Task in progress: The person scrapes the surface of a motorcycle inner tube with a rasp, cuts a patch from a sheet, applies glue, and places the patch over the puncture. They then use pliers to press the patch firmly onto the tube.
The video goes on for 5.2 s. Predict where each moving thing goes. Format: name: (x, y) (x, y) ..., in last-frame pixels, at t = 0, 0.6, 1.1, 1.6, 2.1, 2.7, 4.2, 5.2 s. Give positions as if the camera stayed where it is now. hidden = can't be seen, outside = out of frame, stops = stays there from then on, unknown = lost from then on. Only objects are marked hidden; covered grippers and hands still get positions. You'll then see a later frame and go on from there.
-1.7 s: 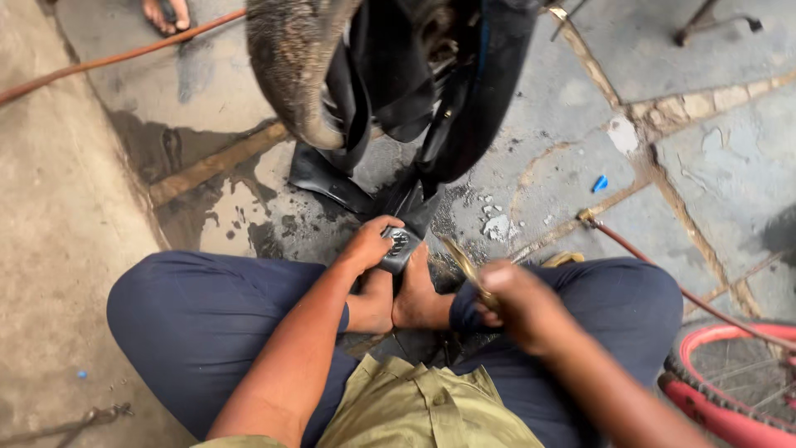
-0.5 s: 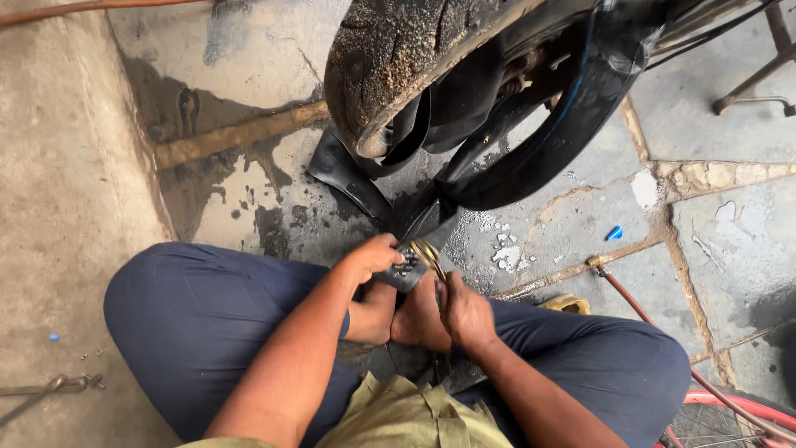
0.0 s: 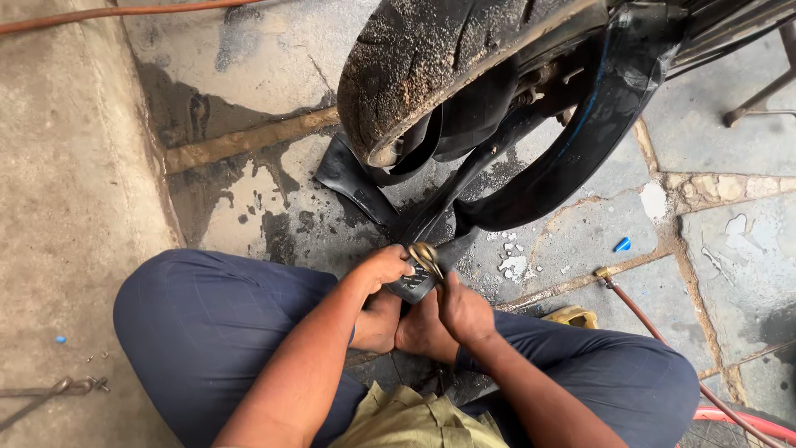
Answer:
brass-handled scissors: (435, 271) (429, 268) (435, 271) (436, 271) (443, 257) (438, 276) (450, 251) (435, 258)
black rubber inner tube: (433, 231) (434, 231) (432, 230) (433, 229) (432, 217) (433, 231) (440, 208) (438, 221)

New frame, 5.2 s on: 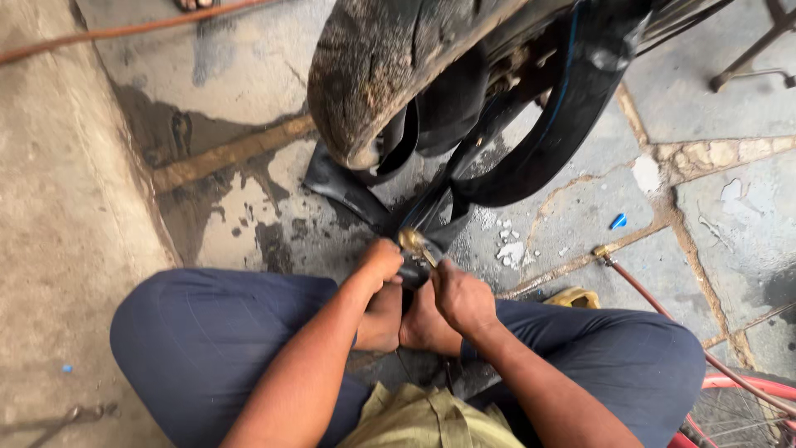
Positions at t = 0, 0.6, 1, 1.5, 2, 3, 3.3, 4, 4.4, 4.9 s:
brass-handled scissors: (428, 255) (432, 252) (432, 272) (429, 277) (439, 249) (432, 265) (434, 256) (431, 271) (425, 261) (427, 266)

